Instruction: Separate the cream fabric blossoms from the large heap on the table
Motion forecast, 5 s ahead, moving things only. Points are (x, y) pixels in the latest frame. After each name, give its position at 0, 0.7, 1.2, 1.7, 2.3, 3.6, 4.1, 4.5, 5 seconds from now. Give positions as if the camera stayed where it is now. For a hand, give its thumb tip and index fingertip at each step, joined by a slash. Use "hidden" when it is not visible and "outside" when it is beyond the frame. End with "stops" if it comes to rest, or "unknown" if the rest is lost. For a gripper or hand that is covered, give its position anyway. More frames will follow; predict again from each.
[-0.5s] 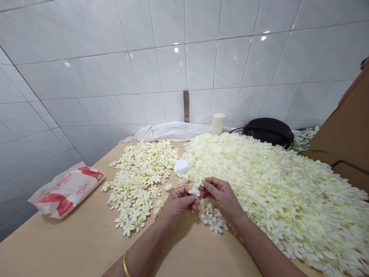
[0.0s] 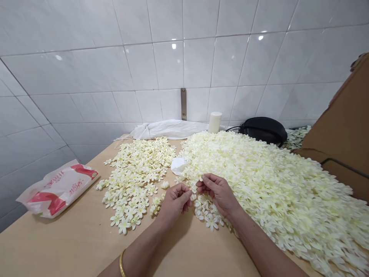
small stack of cream fabric blossoms: (193, 196) (191, 191) (190, 189) (201, 186) (197, 182) (205, 185) (204, 187) (202, 188) (200, 185)
left hand: (194, 191)/(189, 198) (191, 191)/(190, 190) (194, 194)/(189, 186) (203, 184)/(199, 183) (201, 182)/(197, 184) (209, 188)/(201, 191) (203, 185)/(199, 180) (207, 187)/(203, 183) (207, 186)/(202, 177)
right hand: (202, 178)/(200, 182) (188, 194)/(190, 196) (192, 190)/(193, 198) (204, 183)/(205, 190) (207, 188)/(199, 181) (208, 179)/(213, 192) (207, 180)/(208, 187) (205, 182)/(203, 186) (204, 185)/(203, 184)

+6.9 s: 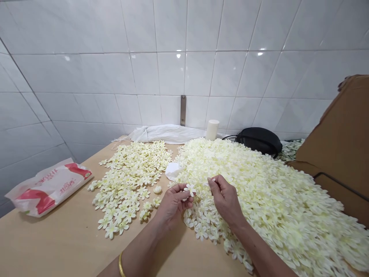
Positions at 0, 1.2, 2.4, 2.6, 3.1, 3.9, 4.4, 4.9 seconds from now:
small stack of cream fabric blossoms: (190, 190) (196, 197) (189, 196) (195, 194) (198, 195) (193, 193) (194, 197) (189, 200)
left hand: (192, 191)/(187, 188) (200, 195)/(194, 197) (192, 191)/(186, 192) (196, 194)/(190, 194) (201, 195)/(193, 204) (199, 194)/(190, 203) (195, 187)/(193, 201) (196, 190)/(191, 197)
right hand: (210, 180)/(214, 191) (198, 187)/(203, 200) (206, 185)/(205, 188) (198, 191)/(200, 195) (202, 187)/(209, 201) (192, 196)/(199, 199) (197, 189)/(200, 200) (200, 185)/(204, 196)

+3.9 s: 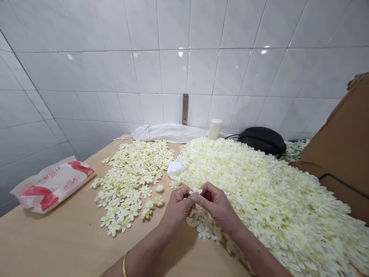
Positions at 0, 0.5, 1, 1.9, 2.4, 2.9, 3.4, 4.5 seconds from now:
small stack of cream fabric blossoms: (195, 192) (196, 196) (192, 199) (196, 196) (195, 196) (192, 197) (192, 195) (196, 198)
left hand: (201, 193)/(192, 202) (197, 187)/(196, 201) (198, 189)/(193, 197) (198, 186)/(195, 196) (199, 192)/(192, 199) (196, 189)/(190, 195) (195, 188)/(190, 195) (199, 192)/(192, 198)
right hand: (195, 196)/(201, 198) (199, 188)/(202, 199) (203, 184)/(206, 196) (205, 184)/(209, 199) (205, 183)/(204, 191) (207, 182)/(211, 193) (204, 187)/(205, 186) (209, 181)/(213, 196)

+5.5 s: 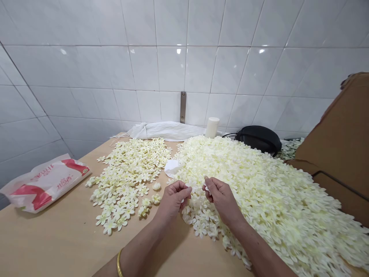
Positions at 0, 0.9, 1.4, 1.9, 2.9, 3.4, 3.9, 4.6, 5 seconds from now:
small stack of cream fabric blossoms: (189, 195) (191, 192) (182, 198) (184, 190) (189, 186) (193, 190) stops
left hand: (193, 188)/(186, 194) (197, 191)/(188, 195) (187, 179)/(188, 190) (185, 190)/(186, 182) (193, 188)/(186, 193) (195, 187)/(191, 191) (197, 191)/(191, 195) (196, 188)/(190, 197) (198, 188)/(192, 195)
right hand: (205, 178)/(206, 192) (202, 184)/(198, 183) (203, 185)/(201, 186) (211, 205)/(204, 203) (191, 187)/(192, 190) (195, 184)/(198, 193) (195, 184)/(200, 192) (197, 180)/(200, 195) (195, 184)/(201, 198)

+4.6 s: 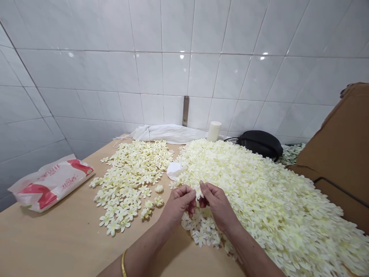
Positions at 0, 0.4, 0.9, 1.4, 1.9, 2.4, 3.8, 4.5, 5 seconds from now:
small stack of cream fabric blossoms: (197, 194) (197, 194) (196, 191) (199, 194) (189, 193) (195, 192) (190, 191) (197, 193) (193, 195)
left hand: (199, 191)/(193, 200) (201, 191)/(195, 198) (202, 193)/(193, 196) (202, 195)/(192, 199) (193, 190)/(183, 191) (190, 195)/(193, 190) (197, 194)/(191, 190) (202, 196)/(195, 196) (197, 194)/(194, 186)
right hand: (200, 183)/(202, 198) (197, 187)/(203, 201) (199, 185)/(203, 202) (202, 183)/(204, 197) (203, 183)/(206, 189) (198, 189)/(198, 188) (202, 183)/(213, 198) (197, 188)/(204, 199) (206, 180)/(218, 196)

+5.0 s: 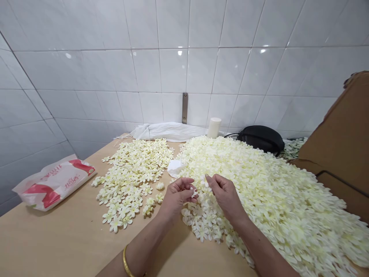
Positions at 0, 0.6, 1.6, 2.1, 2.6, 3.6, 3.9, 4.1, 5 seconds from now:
small stack of cream fabric blossoms: (194, 191) (197, 197) (204, 185) (197, 188) (191, 188) (196, 191) (196, 191) (195, 193) (189, 190)
left hand: (198, 190)/(194, 182) (191, 184)/(189, 179) (192, 186)/(190, 189) (200, 187)/(199, 197) (193, 187)/(185, 196) (199, 187)/(193, 198) (200, 184)/(195, 199) (197, 182)/(194, 198) (193, 180)/(185, 194)
right hand: (206, 176)/(218, 191) (193, 194)/(193, 190) (199, 185)/(201, 187) (198, 185)/(195, 184) (203, 183)/(200, 184) (197, 184)/(202, 193) (198, 182)/(201, 196) (198, 181)/(201, 197) (206, 178)/(209, 188)

